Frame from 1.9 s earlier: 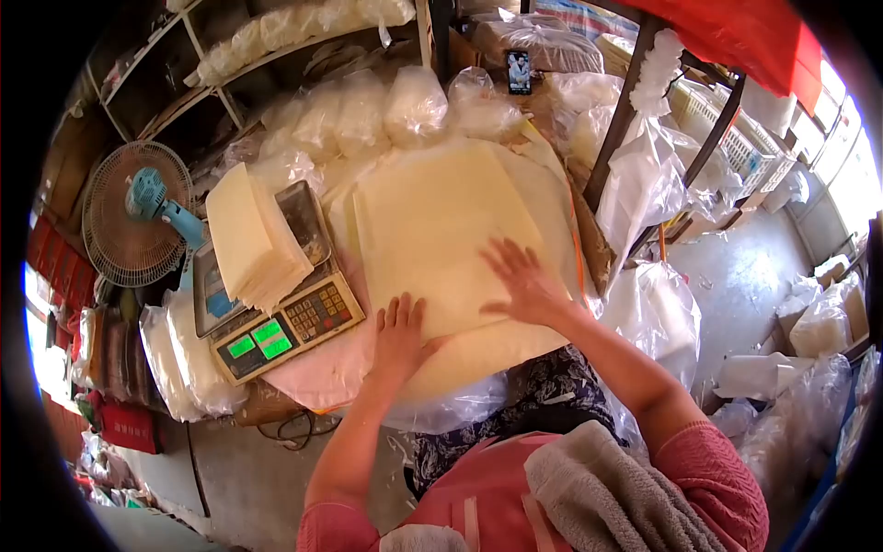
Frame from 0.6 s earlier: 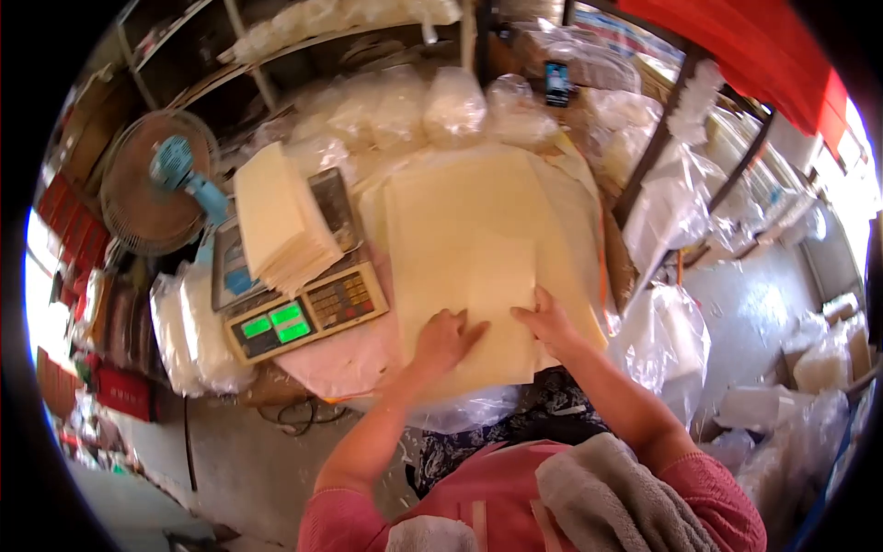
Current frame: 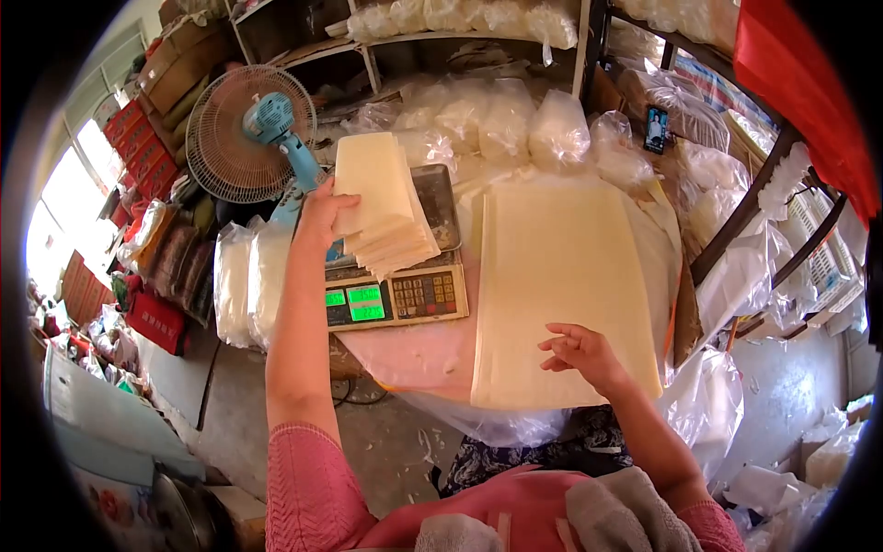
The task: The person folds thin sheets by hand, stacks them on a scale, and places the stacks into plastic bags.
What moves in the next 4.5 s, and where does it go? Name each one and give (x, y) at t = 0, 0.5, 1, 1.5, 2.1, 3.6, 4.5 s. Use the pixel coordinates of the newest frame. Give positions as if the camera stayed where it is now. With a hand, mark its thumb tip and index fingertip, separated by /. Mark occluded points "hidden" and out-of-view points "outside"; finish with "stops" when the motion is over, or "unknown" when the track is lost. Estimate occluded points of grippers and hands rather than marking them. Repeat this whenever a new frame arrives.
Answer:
thin pale yellow sheet: (370, 181) (392, 191) stops
thin pale yellow sheet: (563, 283) (563, 283) (563, 283) (563, 283) (576, 317) (610, 316) (602, 279)
left hand: (355, 196)/(342, 171) (422, 185)/(399, 170) (412, 181)/(389, 167) (456, 327)/(439, 302) (497, 371)/(492, 352) (487, 350)/(493, 342) (530, 359)/(536, 325)
right hand: (556, 344)/(549, 329) (555, 352)/(522, 299) (677, 520)/(582, 464) (525, 403)/(522, 396) (567, 346)/(564, 344) (654, 366)/(644, 354) (590, 346)/(596, 317)

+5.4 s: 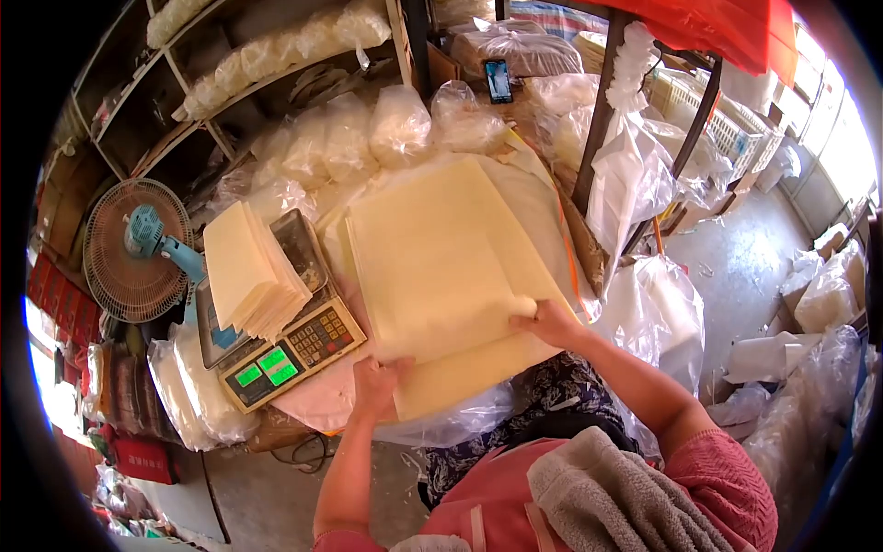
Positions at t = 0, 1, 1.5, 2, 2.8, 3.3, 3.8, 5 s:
thin pale yellow sheet: (439, 297) (444, 287) (446, 289) (396, 293) (230, 258) stops
thin pale yellow sheet: (469, 375) (469, 375) (469, 375) (469, 375) (469, 375) (469, 375) (469, 375) (453, 290)
left hand: (411, 367)/(405, 351) (393, 307)/(376, 306) (431, 305)/(404, 279) (410, 339)/(373, 300) (228, 224)/(208, 214) (271, 235)/(254, 226) (341, 350)/(338, 338) (395, 368)/(401, 362)
right hand: (511, 324)/(511, 310) (495, 279)/(516, 277) (471, 291)/(466, 257) (458, 352)/(457, 320) (462, 355)/(454, 327) (466, 354)/(454, 329) (453, 386)/(440, 379) (569, 304)/(540, 302)

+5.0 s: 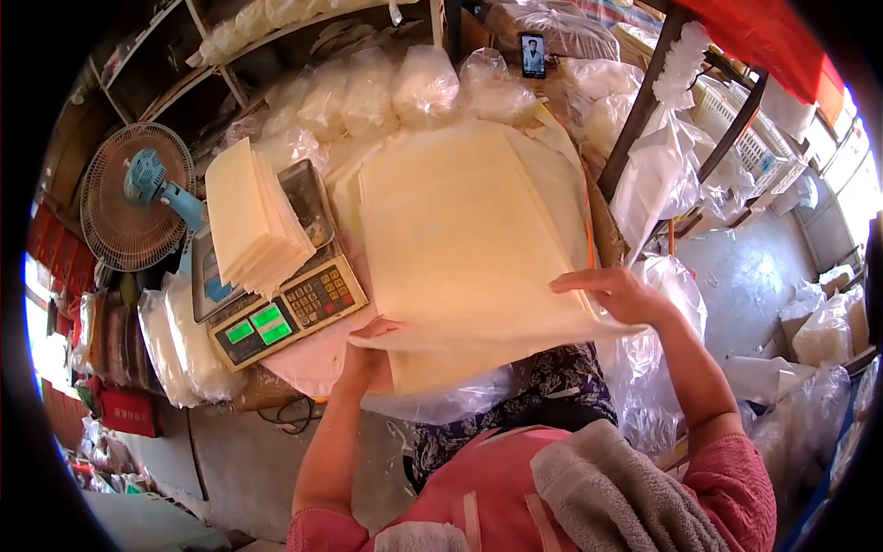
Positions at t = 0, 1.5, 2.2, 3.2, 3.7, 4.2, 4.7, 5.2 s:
thin pale yellow sheet: (472, 262) (483, 217) (462, 259) (472, 255) stops
left hand: (396, 338)/(404, 332) (450, 324)/(437, 269) (428, 309)/(402, 278) (446, 266)/(426, 238) stops
right hand: (590, 294)/(561, 287) (537, 247)/(530, 231) (524, 287)/(532, 270) (520, 247)/(538, 240) (501, 259)/(499, 229) (502, 259)/(499, 228) unknown

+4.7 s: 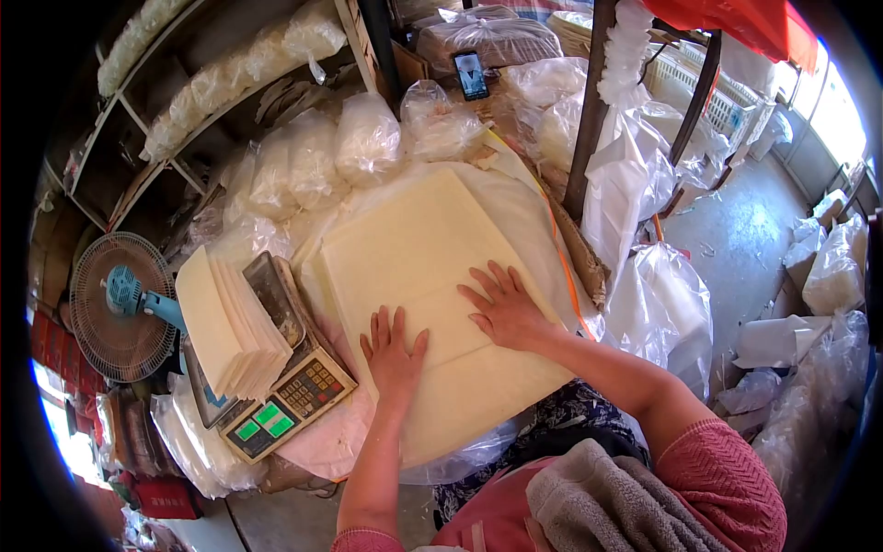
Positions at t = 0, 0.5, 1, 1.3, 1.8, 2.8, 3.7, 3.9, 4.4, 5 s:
thin pale yellow sheet: (446, 326) (445, 326) (445, 326) (446, 325) (446, 325) (446, 326) (454, 326) (464, 338) (184, 304) (209, 311)

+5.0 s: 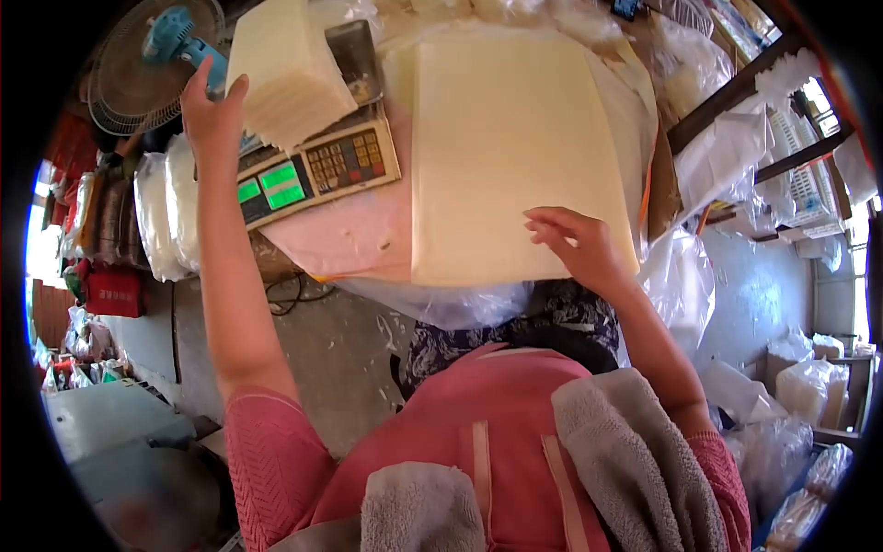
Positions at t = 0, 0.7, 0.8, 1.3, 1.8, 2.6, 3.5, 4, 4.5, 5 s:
thin pale yellow sheet: (513, 159) (533, 131) (539, 127) (569, 142) (547, 162) (537, 142) (530, 177) (524, 166) (535, 164) (539, 156)
left hand: (241, 79)/(213, 58) (497, 253)/(502, 218) (512, 266)/(507, 221) (460, 204)/(438, 163) (426, 222)/(434, 211) (489, 220)/(481, 173) (453, 246)/(467, 233) (499, 236)/(486, 176) (453, 181)/(444, 158) (504, 166)/(483, 129)
right hand: (541, 232)/(534, 215) (519, 262)/(515, 218) (551, 245)/(532, 217) (583, 270)/(566, 233) (642, 244)/(619, 230) (580, 202)/(588, 170) (582, 261)/(576, 234) (568, 200)/(592, 157) (597, 206)/(596, 188) (576, 163)/(586, 128)

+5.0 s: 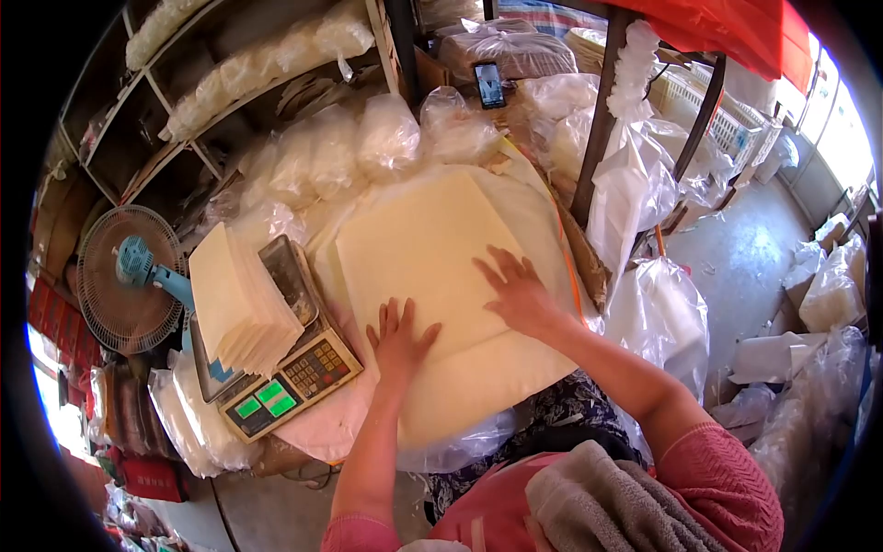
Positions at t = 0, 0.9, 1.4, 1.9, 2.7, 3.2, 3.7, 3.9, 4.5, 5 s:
thin pale yellow sheet: (453, 315) (305, 299) (195, 292) (219, 302) stops
thin pale yellow sheet: (480, 384) (480, 384) (480, 384) (480, 384) (480, 384) (480, 384) (480, 384) (437, 332) (416, 257) (444, 315)
left hand: (435, 329)/(407, 304) (328, 350)/(277, 313) (198, 313)/(187, 292) (255, 260)/(238, 251) (328, 338)/(307, 311) (384, 411)/(369, 392) (400, 434)/(382, 405) (398, 434)/(382, 409) (470, 412)/(454, 381) (402, 403)/(404, 389)
right hand: (488, 302)/(483, 266) (483, 354)/(477, 322) (486, 354)/(476, 324) (486, 353)/(474, 321) (487, 355)/(480, 324) (490, 353)/(481, 328) (451, 430)/(442, 421) (452, 424)/(449, 418) (507, 309)/(471, 282) (528, 423)/(511, 412)

